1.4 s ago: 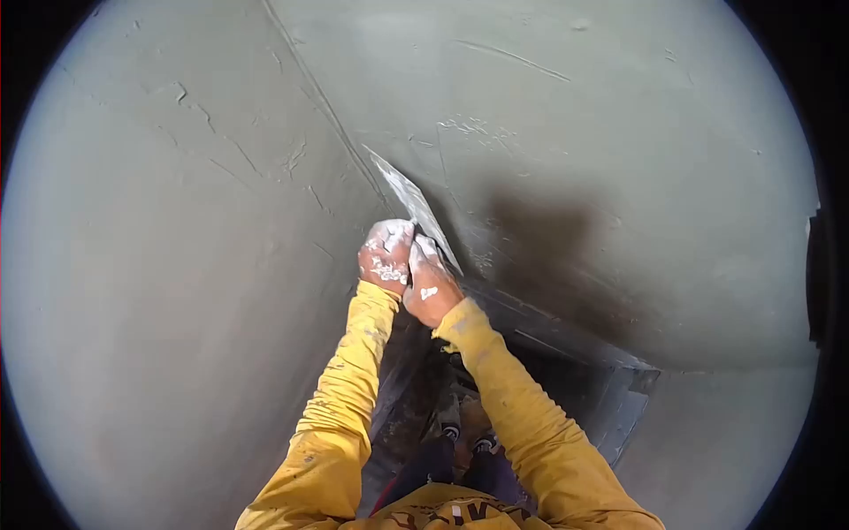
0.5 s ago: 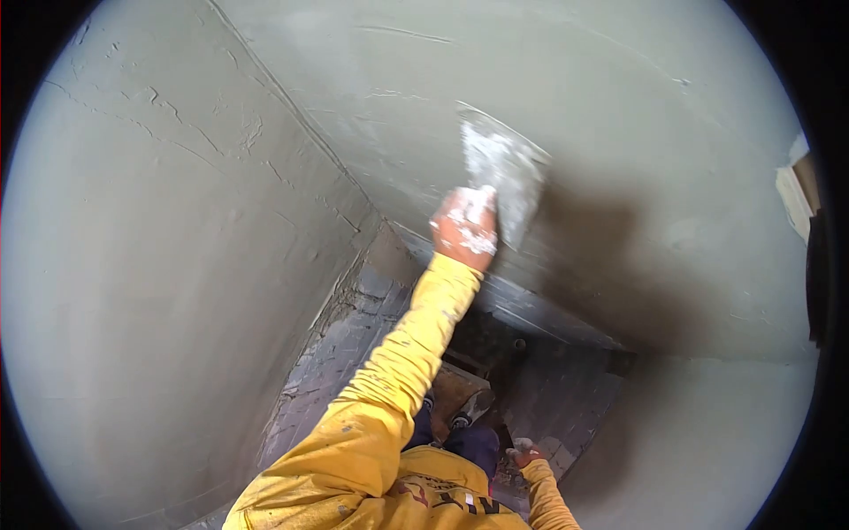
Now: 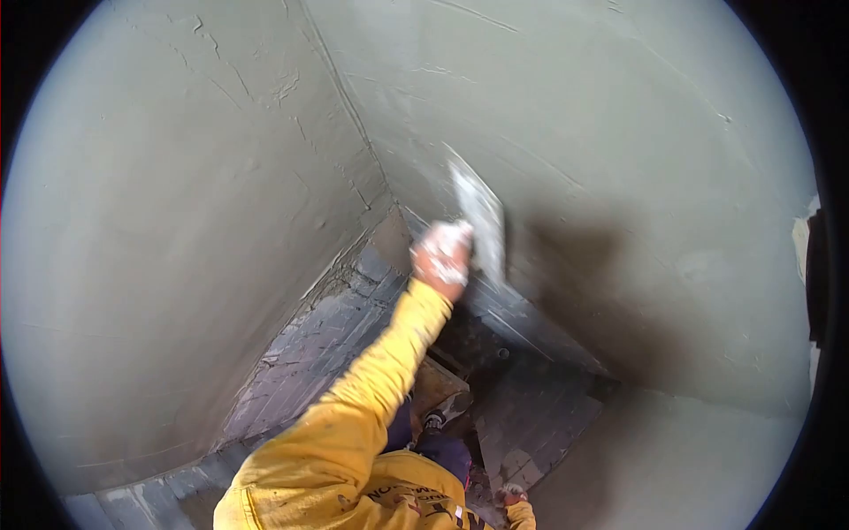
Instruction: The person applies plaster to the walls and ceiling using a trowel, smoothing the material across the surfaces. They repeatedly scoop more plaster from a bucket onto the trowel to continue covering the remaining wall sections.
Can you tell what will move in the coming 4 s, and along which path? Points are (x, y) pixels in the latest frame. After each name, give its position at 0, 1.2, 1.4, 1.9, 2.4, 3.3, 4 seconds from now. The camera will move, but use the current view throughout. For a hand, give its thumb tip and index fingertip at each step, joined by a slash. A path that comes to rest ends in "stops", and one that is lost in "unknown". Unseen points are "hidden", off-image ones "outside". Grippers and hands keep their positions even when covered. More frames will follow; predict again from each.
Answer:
metal plastering trowel with wooden handle: (480, 220) (429, 191) (410, 149) (600, 161) (391, 156) (473, 206) (447, 168)
left hand: (466, 232)/(464, 238) (406, 179)/(417, 181) (387, 141)/(394, 146) (556, 190)/(560, 179) (377, 157)/(374, 171) (455, 219)/(455, 215) (437, 175)/(435, 182)

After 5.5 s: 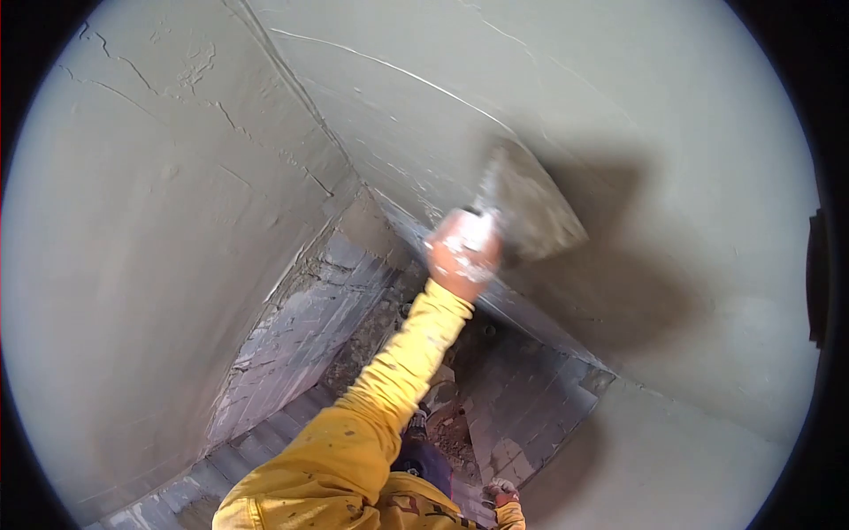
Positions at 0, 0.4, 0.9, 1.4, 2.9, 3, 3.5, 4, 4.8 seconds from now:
metal plastering trowel with wooden handle: (523, 205) (572, 328) (357, 173) (398, 187) (373, 201) (375, 196) (410, 215) (505, 280) (486, 274)
left hand: (496, 222)/(489, 222) (548, 333)/(553, 322) (345, 172)/(345, 185) (387, 195)/(384, 205) (364, 202)/(362, 212) (366, 197)/(364, 207) (402, 223)/(400, 229) (497, 284)/(491, 288) (463, 259)/(466, 261)
right hand: (490, 486)/(490, 485) (493, 504)/(493, 501) (484, 482)/(477, 485) (475, 480)/(476, 477) (480, 496)/(483, 488) (477, 488)/(480, 485) (464, 502)/(465, 491) (463, 511)/(462, 507) (463, 506)/(464, 505)

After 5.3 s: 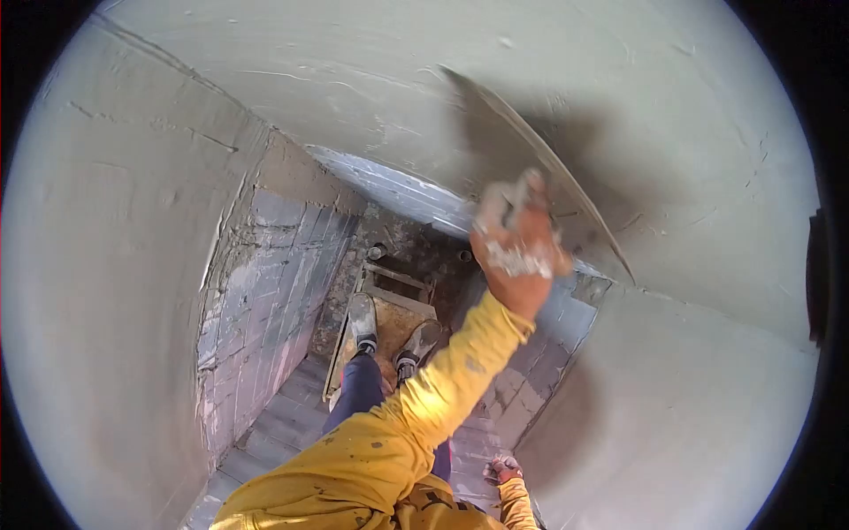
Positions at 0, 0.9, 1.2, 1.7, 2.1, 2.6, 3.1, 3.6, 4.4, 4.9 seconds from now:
metal plastering trowel with wooden handle: (541, 175) (405, 178) (382, 135) hidden (374, 109) (592, 237) (373, 85) (680, 263) (501, 305) (476, 183)
left hand: (533, 187)/(533, 201) (379, 169)/(387, 171) (337, 125)/(347, 125) unknown
right hand: (493, 459)/(494, 460) (490, 453)/(490, 453) (492, 440)/(493, 439) (482, 439)/(481, 436) (485, 454)/(485, 450) (484, 462)/(484, 461) (486, 453)/(486, 448) (479, 472)/(479, 468) (479, 362)/(493, 336) (446, 218)/(458, 211)

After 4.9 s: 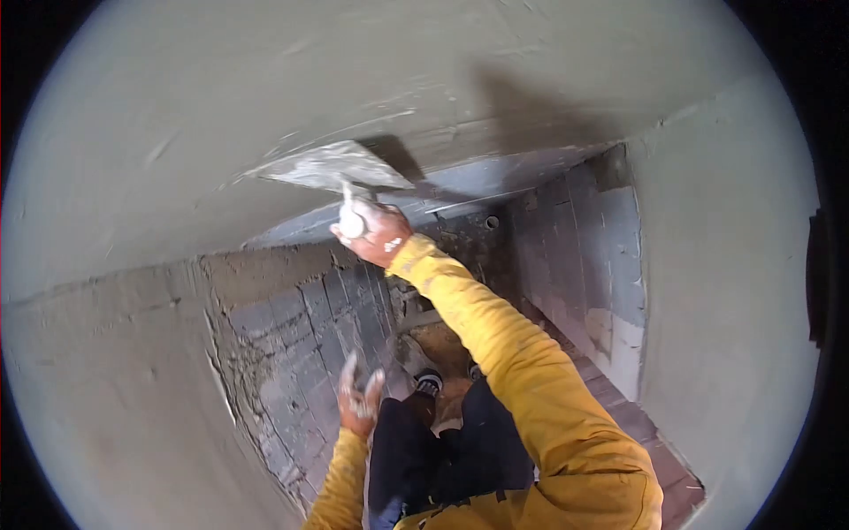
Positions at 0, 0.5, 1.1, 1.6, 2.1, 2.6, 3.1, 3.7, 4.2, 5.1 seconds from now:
metal plastering trowel with wooden handle: (340, 168) (600, 138) (633, 130) (519, 110) (425, 174) (664, 111) (609, 117) (361, 167) (484, 144) (491, 166)
left hand: (380, 378)/(356, 356) (416, 374)/(399, 358) (415, 376)/(406, 360) (409, 382)/(400, 370) (401, 388)/(394, 380) (424, 368)/(410, 362) (431, 373)/(420, 369) (406, 391)/(394, 386) (419, 398)/(406, 390) (421, 391)/(406, 389)
right hand: (338, 230)/(349, 212) (551, 176)/(564, 180) (632, 147)/(630, 153) (514, 159)/(522, 157) (445, 212)/(462, 213) (663, 142)/(670, 149) (608, 147)/(615, 155) (380, 197)/(400, 198) (486, 184)/(501, 190) (527, 171)/(522, 181)

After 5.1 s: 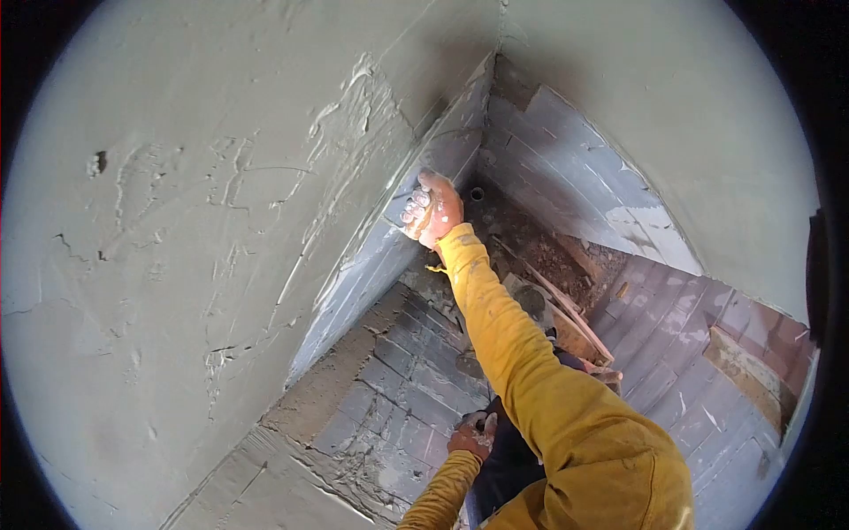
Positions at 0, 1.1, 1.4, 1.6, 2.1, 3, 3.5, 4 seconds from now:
metal plastering trowel with wooden handle: (391, 201) (370, 92) (283, 291) (444, 111) (358, 161) (286, 428) outside hidden
left hand: (493, 417)/(482, 419) (506, 451)/(489, 434) (500, 449)/(488, 432) (500, 446)/(488, 431) (496, 444)/(484, 431) (505, 446)/(497, 431) (475, 457)/(456, 449) (470, 474)/(459, 472)
right hand: (425, 175)/(430, 186) (394, 140)/(417, 141) (335, 293)/(340, 277) (464, 141)/(474, 146) (382, 198)/(395, 190) (318, 434)/(327, 424) outside outside

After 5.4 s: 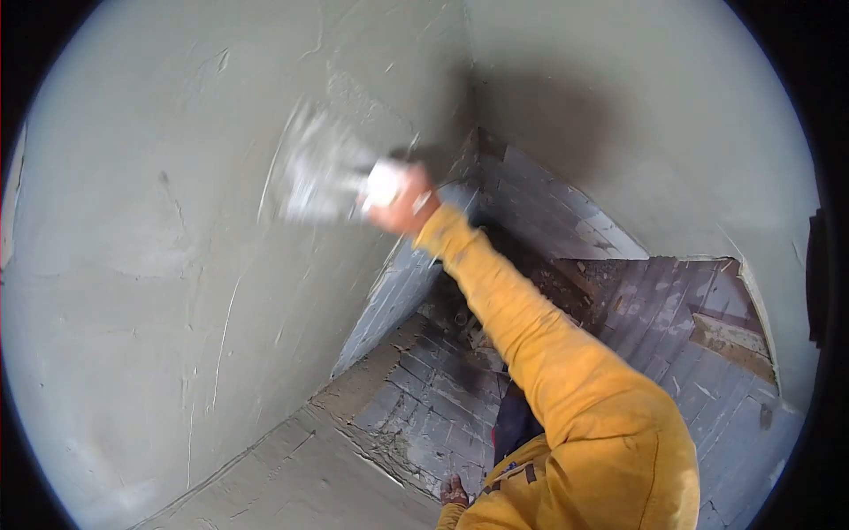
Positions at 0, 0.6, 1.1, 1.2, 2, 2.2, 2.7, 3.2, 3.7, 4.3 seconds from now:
metal plastering trowel with wooden handle: (325, 170) (413, 168) (225, 265) (222, 352) (386, 247) (378, 225) (229, 226) (183, 359) (181, 445) (305, 124)
left hand: (453, 476)/(454, 481) (457, 477)/(456, 484) (450, 471)/(455, 475) (447, 470)/(454, 474) (448, 487)/(446, 488) (454, 488)/(450, 490) (453, 480)/(441, 474) (438, 470)/(444, 469) (430, 473)/(437, 470) (435, 470)/(445, 467)
right hand: (359, 205)/(369, 188) (427, 174)/(435, 182) (272, 299)/(287, 293) (274, 353)/(284, 342) (397, 248)/(403, 256) (392, 227)/(402, 240) (256, 262)/(272, 264) (230, 393)/(244, 379) (228, 453)/(226, 436) (341, 168)/(360, 149)

